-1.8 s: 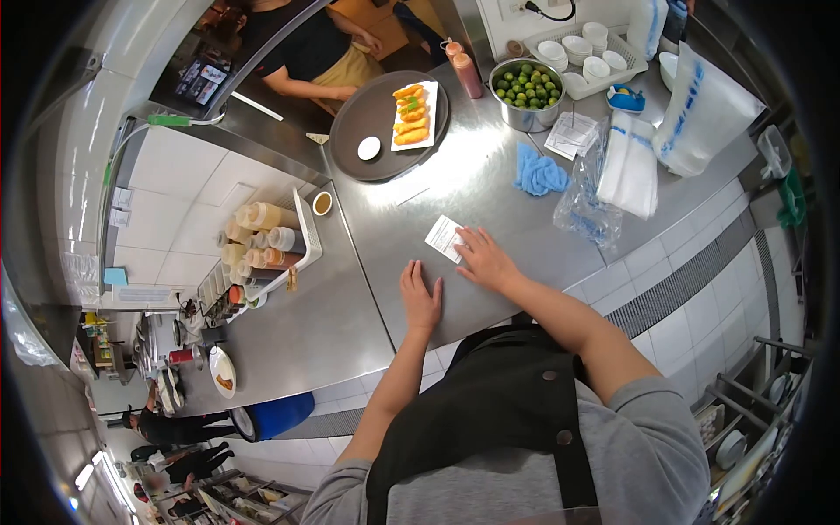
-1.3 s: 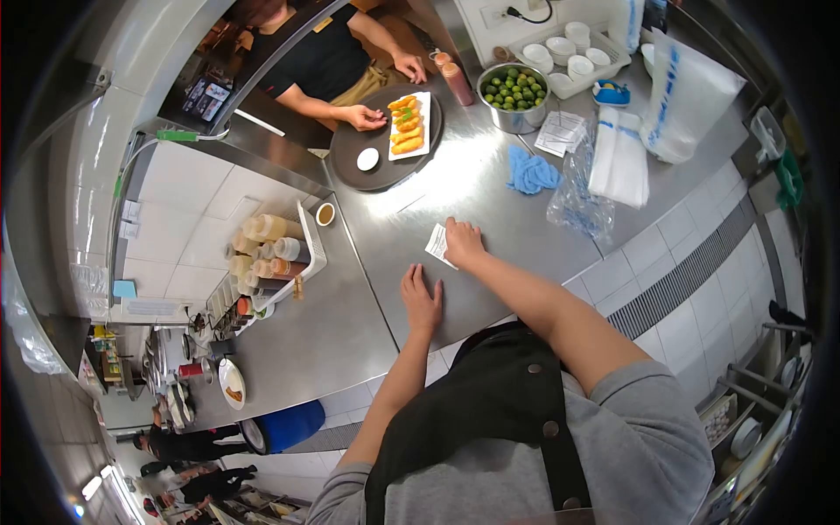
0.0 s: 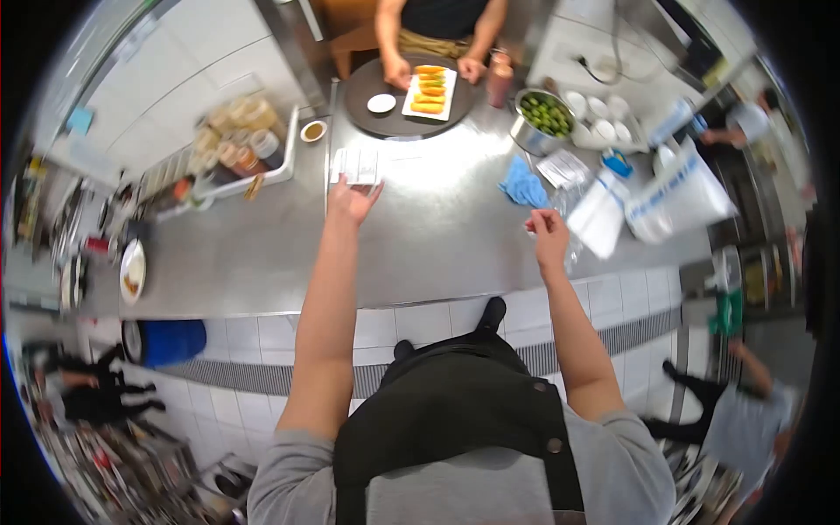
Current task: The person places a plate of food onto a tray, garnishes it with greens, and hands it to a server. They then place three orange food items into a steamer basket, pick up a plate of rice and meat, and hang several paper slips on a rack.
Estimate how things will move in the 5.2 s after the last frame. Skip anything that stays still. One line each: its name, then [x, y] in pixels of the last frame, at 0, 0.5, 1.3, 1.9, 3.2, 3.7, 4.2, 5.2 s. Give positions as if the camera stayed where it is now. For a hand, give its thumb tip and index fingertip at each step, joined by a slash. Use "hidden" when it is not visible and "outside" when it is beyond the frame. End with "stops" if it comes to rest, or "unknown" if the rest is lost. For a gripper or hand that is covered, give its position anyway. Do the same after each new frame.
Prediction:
white printed paper slip: [356, 165] [403, 146] [397, 134] [504, 170] [490, 171] [371, 99] [386, 123] [389, 130]
blue tape dispenser: [617, 163] [617, 163] [613, 158] [605, 158] stops
left hand: [341, 176]/[355, 165] [386, 154]/[404, 144] [382, 140]/[395, 131] [487, 170]/[499, 171] [473, 171]/[482, 169] [357, 112]/[370, 105] [372, 135]/[380, 129] [376, 142]/[384, 137]
right hand: [534, 214]/[533, 217] [609, 201]/[607, 204] [614, 166]/[628, 158] [606, 165]/[619, 162] [614, 167]/[614, 170] [617, 174]/[616, 176] stops

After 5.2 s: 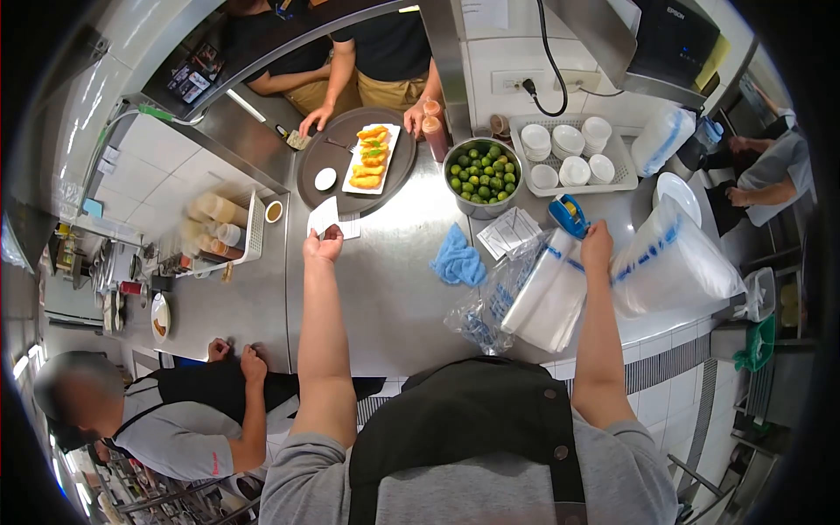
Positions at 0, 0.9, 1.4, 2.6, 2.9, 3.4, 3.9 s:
white printed paper slip: [323, 215] [324, 225] [336, 229] [339, 231] [341, 230] [340, 214] [342, 216]
left hand: [311, 230]/[319, 223] [312, 238]/[320, 231] [322, 242]/[331, 235] [325, 243]/[332, 236] [326, 242]/[333, 235] [326, 222]/[332, 215] [327, 220]/[334, 215]

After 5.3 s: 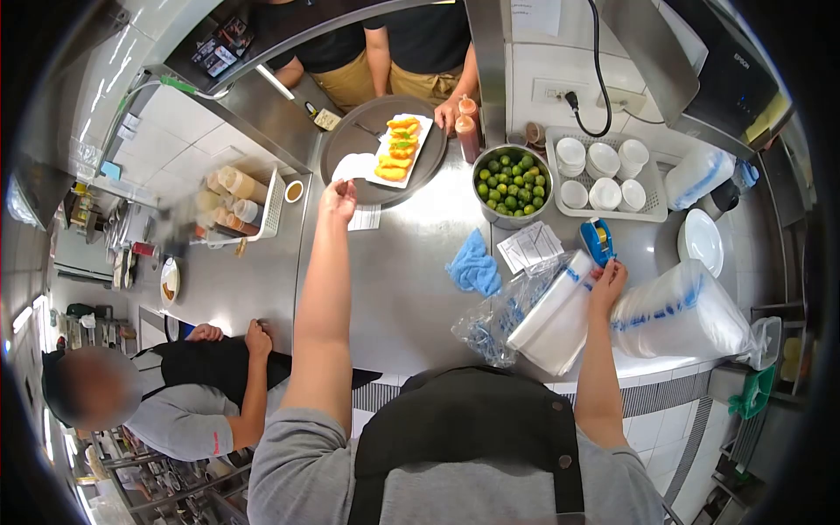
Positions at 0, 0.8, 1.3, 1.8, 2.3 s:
white printed paper slip: [352, 168] [332, 132] stops
left hand: [339, 180]/[342, 179] [334, 136]/[341, 132] stops

